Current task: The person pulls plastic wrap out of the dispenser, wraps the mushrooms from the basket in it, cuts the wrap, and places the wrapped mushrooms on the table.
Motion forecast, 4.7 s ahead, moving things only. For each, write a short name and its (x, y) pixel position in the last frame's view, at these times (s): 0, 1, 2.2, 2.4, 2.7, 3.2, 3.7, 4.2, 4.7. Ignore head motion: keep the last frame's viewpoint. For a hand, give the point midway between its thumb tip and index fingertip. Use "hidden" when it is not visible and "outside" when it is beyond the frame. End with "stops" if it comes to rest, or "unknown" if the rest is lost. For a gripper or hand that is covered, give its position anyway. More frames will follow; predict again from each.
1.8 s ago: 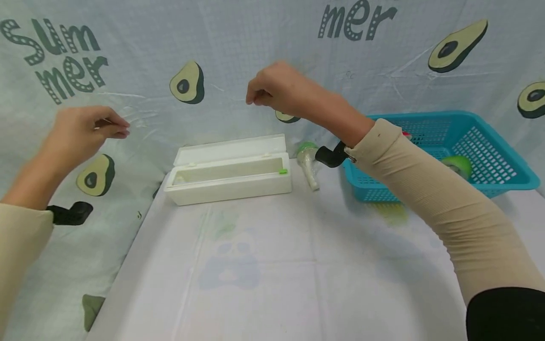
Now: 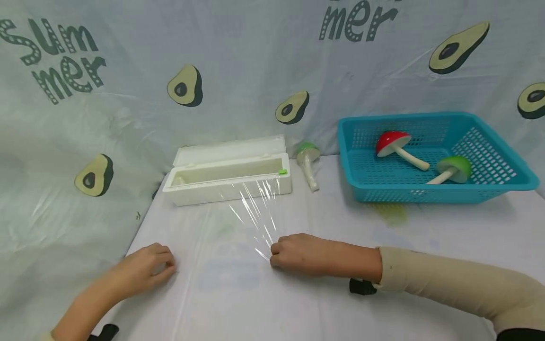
left hand: (172, 269) (169, 256) (178, 256) stops
right hand: (284, 262) (278, 263) (276, 253) (285, 218) (328, 142) (386, 125) (393, 137) (386, 142) (380, 144)

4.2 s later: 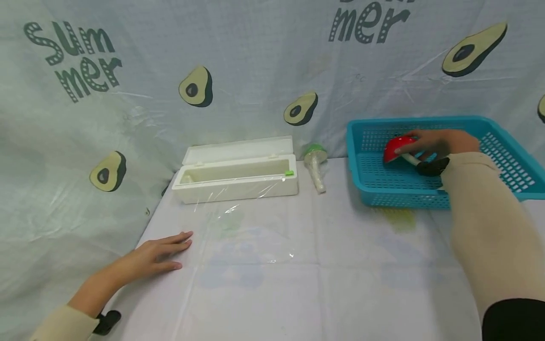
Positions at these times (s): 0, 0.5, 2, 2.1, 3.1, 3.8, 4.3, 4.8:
red-capped toy mushroom: (402, 151) (402, 150) (409, 142) (410, 140) (371, 139) (333, 158) (297, 184) (255, 206)
right hand: (397, 144) (391, 147) (402, 147) (403, 145) (366, 147) (330, 167) (292, 190) (247, 207)

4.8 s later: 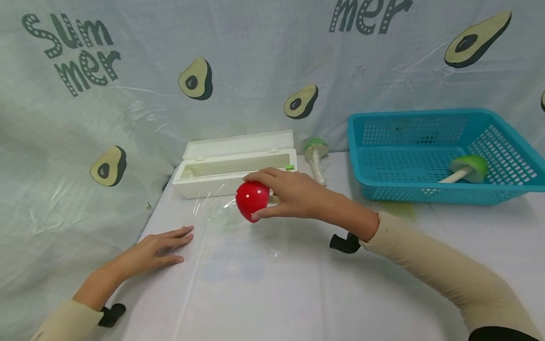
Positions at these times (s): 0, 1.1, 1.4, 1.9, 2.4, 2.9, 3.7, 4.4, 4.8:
red-capped toy mushroom: (255, 200) (233, 219) (233, 217) (234, 212) (234, 213) (234, 212) (235, 207) (241, 214) (235, 207)
clear plastic wrap sheet: (238, 216) (239, 217) (237, 217) (237, 216) (238, 216) (238, 216) (237, 202) (239, 194) (236, 196)
left hand: (187, 249) (187, 248) (172, 222) (175, 217) (187, 228) (206, 237) (212, 205) (228, 212) (219, 230)
right hand: (248, 201) (219, 214) (222, 211) (226, 206) (226, 206) (226, 206) (274, 237) (272, 201) (269, 198)

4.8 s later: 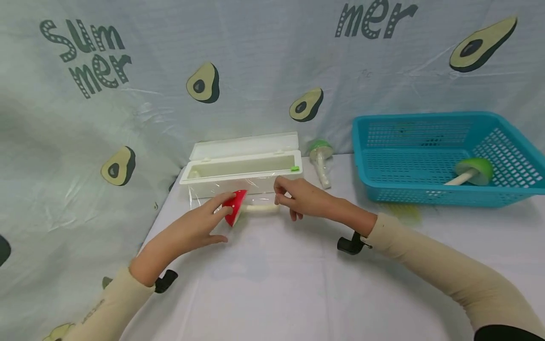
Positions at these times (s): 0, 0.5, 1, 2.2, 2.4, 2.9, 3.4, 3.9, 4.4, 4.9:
red-capped toy mushroom: (242, 207) (242, 207) (242, 207) (243, 202) (243, 202) (242, 204) (241, 205) (243, 206) (241, 200) (233, 173)
clear plastic wrap sheet: (243, 196) (243, 195) (243, 195) (246, 193) (246, 195) (245, 196) (245, 198) (247, 199) (244, 195) (239, 175)
left hand: (226, 229) (224, 231) (221, 235) (228, 204) (227, 205) (223, 217) (218, 208) (226, 208) (225, 207) (220, 177)
right hand: (275, 199) (278, 196) (277, 196) (265, 199) (262, 200) (259, 202) (248, 195) (249, 196) (254, 193) (253, 169)

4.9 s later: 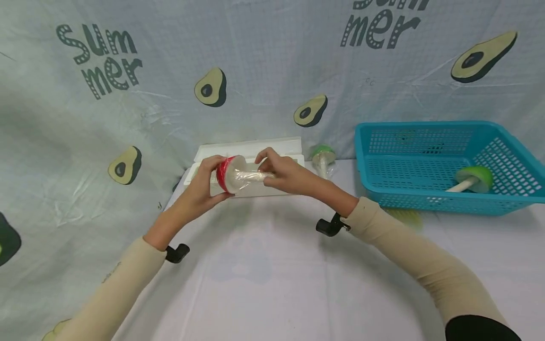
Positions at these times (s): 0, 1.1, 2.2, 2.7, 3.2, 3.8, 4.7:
red-capped toy mushroom: (238, 175) (223, 118) (203, 70) (216, 160) (240, 223) (244, 230) (246, 224)
clear plastic wrap sheet: (244, 177) (237, 143) (227, 115) (235, 163) (248, 206) (248, 210) (250, 206)
left hand: (226, 179) (213, 114) (188, 67) (208, 151) (222, 222) (230, 220) (240, 225)
right hand: (258, 172) (242, 119) (226, 72) (243, 156) (259, 217) (261, 231) (280, 225)

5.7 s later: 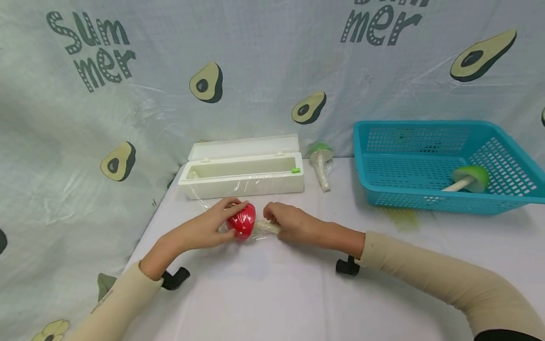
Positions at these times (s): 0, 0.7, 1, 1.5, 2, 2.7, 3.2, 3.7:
red-capped toy mushroom: (249, 223) (250, 223) (250, 226) (242, 231) (241, 228) (239, 234) stops
left hand: (239, 217) (240, 211) (237, 214) (226, 225) (230, 219) (283, 177) (283, 180) (213, 166)
right hand: (269, 226) (274, 231) (274, 232) (273, 233) (273, 234) (296, 171) stops

